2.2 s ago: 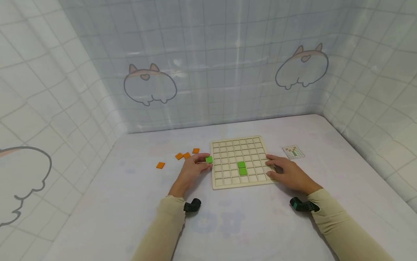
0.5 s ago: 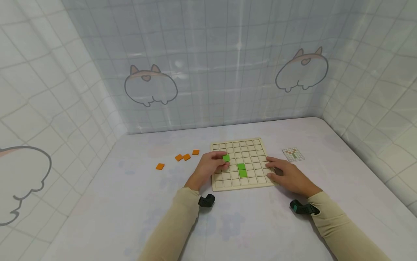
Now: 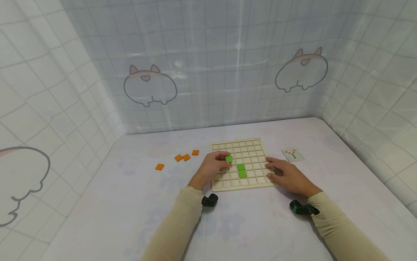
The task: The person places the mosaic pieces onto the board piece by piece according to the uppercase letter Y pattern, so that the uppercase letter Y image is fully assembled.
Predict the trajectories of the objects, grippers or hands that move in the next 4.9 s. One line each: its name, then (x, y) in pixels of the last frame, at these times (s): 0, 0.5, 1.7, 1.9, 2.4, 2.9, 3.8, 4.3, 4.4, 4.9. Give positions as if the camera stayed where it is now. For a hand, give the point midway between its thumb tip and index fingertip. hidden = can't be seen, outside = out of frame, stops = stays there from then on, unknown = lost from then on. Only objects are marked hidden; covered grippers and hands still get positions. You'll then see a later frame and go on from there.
green square mosaic tile: (229, 159) (233, 157) (237, 160) stops
left hand: (225, 160) (230, 160) (232, 160) (232, 160) (234, 160) (234, 161) (233, 160) (231, 157) (229, 156) (199, 156)

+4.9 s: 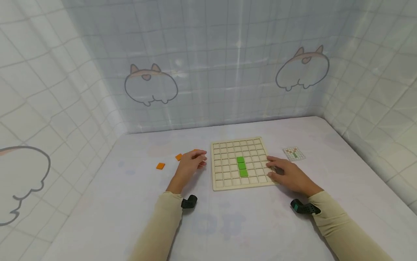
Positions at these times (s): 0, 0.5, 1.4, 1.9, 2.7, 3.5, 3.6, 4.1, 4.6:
left hand: (199, 155) (172, 158) (149, 158) (153, 164) (155, 167) (155, 167) (156, 166) (155, 165) (155, 159)

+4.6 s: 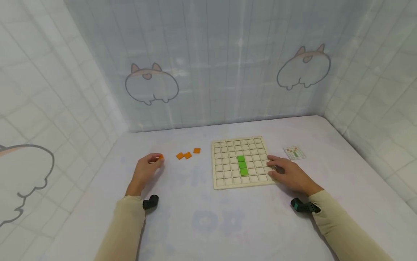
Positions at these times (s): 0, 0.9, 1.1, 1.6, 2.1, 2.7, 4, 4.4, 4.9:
orange square mosaic tile: (160, 157) (172, 156) (175, 155) (185, 154) (196, 153) (206, 152) (229, 150) (230, 151) (232, 152)
left hand: (156, 158) (167, 156) (170, 155) (179, 154) (191, 154) (202, 153) (224, 150) stops

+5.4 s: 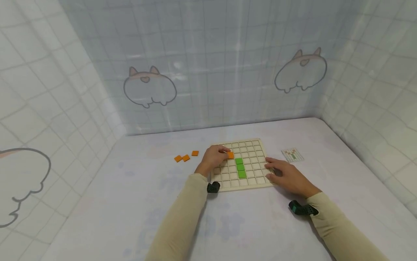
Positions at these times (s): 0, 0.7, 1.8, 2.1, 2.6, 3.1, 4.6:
left hand: (224, 154) (224, 156) (224, 156) (223, 155) (206, 151) (178, 151) (173, 159)

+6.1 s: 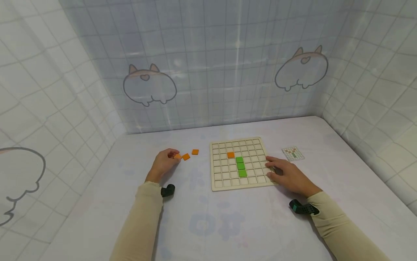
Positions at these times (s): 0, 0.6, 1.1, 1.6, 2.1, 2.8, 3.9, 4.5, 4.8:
orange square mosaic tile: (177, 157) (177, 156) (179, 154) (183, 151) (191, 148) (205, 147) (221, 145) (224, 148) (225, 147)
left hand: (173, 158) (172, 157) (172, 153) (176, 149) (184, 146) (199, 147) (216, 146) (219, 148) (220, 147)

